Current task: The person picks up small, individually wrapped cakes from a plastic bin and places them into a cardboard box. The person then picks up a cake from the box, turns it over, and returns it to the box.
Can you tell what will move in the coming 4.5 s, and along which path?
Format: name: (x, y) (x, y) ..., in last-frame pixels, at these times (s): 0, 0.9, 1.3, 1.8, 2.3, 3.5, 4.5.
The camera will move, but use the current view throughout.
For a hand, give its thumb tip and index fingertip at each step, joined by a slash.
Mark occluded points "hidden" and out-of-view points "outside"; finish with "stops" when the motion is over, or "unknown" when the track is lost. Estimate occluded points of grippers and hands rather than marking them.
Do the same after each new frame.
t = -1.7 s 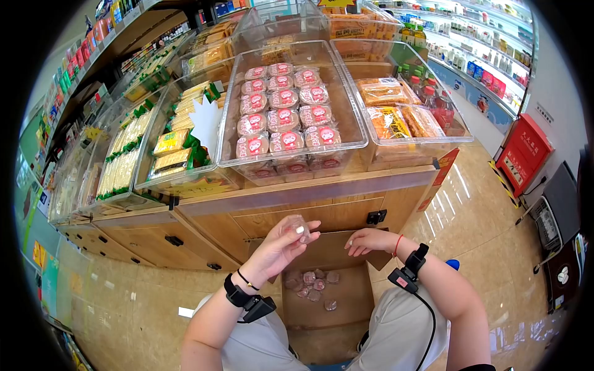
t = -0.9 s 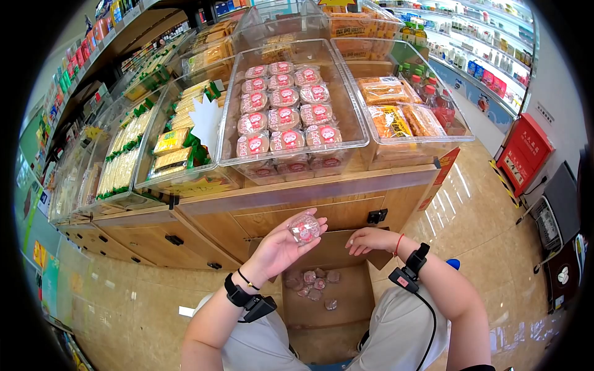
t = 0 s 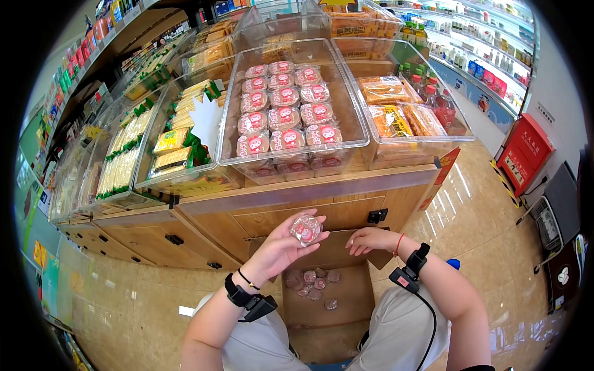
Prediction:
small wrapped cake with pink label: (305, 229) (308, 225) (306, 225) (301, 232) (302, 235) (311, 236) (303, 48)
left hand: (305, 241)/(313, 212) (301, 235)/(308, 209) (300, 235)/(312, 213) (285, 212)/(313, 225) (292, 221)/(312, 226) (301, 235)/(317, 219) (309, 39)/(307, 31)

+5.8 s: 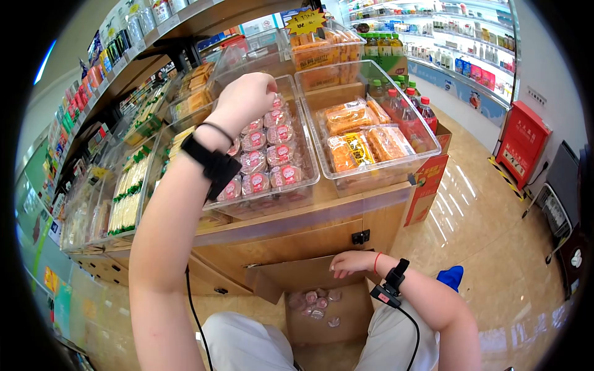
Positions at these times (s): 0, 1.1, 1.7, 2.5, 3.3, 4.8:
small wrapped cake with pink label: (317, 313) hidden hidden (300, 272) (299, 261) (299, 256)
left hand: (271, 94)/(270, 92) (321, 327)/(325, 313) (321, 338)/(317, 326) (298, 264)/(314, 265) (289, 266)/(311, 247) (286, 259)/(309, 245)
right hand: (333, 267)/(331, 271) (332, 256)/(326, 255) (330, 256)/(322, 256) (331, 257)/(322, 259) (332, 259)/(323, 261) (332, 262)/(324, 265)

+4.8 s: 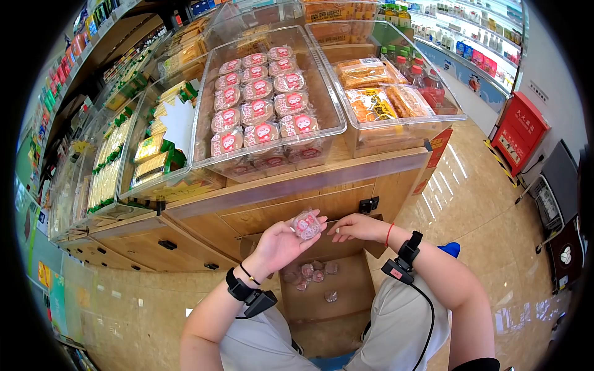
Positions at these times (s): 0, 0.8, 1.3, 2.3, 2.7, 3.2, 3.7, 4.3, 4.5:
small wrapped cake with pink label: (306, 224) (311, 218) (311, 220) (315, 225) (286, 179) (303, 119) (298, 121) stops
left hand: (293, 229)/(317, 212) (296, 219)/(314, 210) (295, 217)/(316, 211) (307, 229)/(317, 218) (268, 192)/(277, 164) (296, 118)/(293, 107) (290, 103)/(286, 95) (326, 274)/(321, 270) (309, 275)/(304, 266)

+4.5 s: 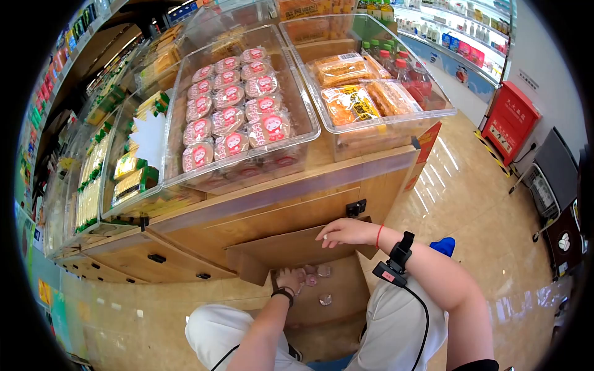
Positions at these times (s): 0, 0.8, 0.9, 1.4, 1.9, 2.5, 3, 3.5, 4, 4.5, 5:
small wrapped cake with pink label: hidden hidden hidden (281, 284) (286, 281) (300, 274) (273, 251) (274, 250) (271, 251) (275, 252) (276, 246)
left hand: (301, 280)/(296, 271) (294, 290)/(291, 278) (293, 289)/(290, 278) (289, 293)/(286, 285) (312, 292)/(312, 285) (306, 265)/(313, 267) (256, 248)/(287, 228) (256, 253)/(285, 228) (257, 250)/(287, 227) (271, 256)/(286, 233) (272, 253)/(286, 231)

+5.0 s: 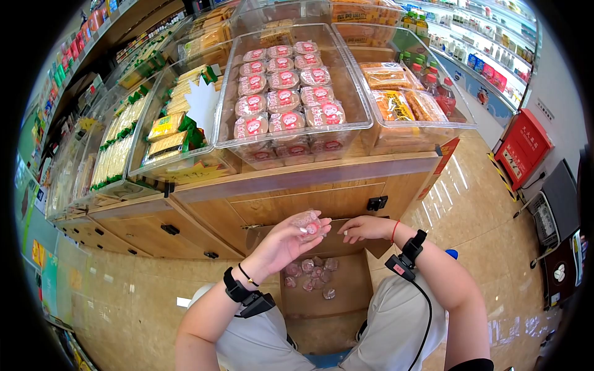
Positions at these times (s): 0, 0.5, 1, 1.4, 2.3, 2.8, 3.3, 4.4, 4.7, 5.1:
small wrapped cake with pink label: (307, 224) (307, 225) (306, 225) (310, 224) (316, 221) (315, 223) (314, 223) (288, 117) stops
left hand: (304, 230)/(317, 212) (300, 239)/(317, 212) (299, 241)/(317, 213) (306, 238)/(317, 213) (302, 218)/(317, 211) (300, 217)/(316, 210) (312, 231)/(316, 217) (278, 119)/(280, 104) (290, 119)/(292, 106) (337, 284)/(330, 285)

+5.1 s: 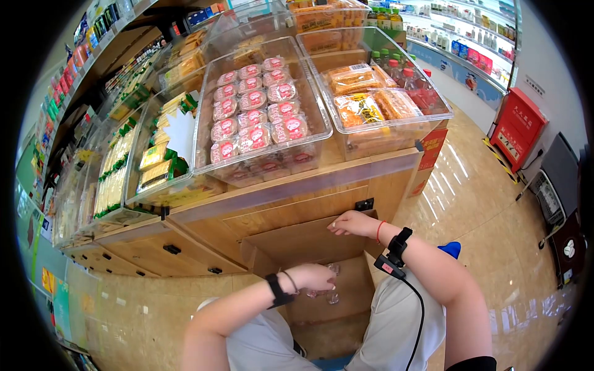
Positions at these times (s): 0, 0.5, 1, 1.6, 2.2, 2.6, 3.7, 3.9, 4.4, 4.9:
small wrapped cake with pink label: hidden hidden hidden (325, 295) (337, 302) (321, 257) (293, 236) (292, 234) (293, 227) (297, 229)
left hand: (331, 289)/(325, 290) (310, 303)/(311, 290) (320, 298)/(324, 287) (327, 307)/(330, 297) (340, 310)/(340, 307) (328, 258)/(333, 254) (285, 245)/(303, 225) (289, 241)/(297, 227) (291, 230)/(300, 218) (289, 240)/(304, 213)

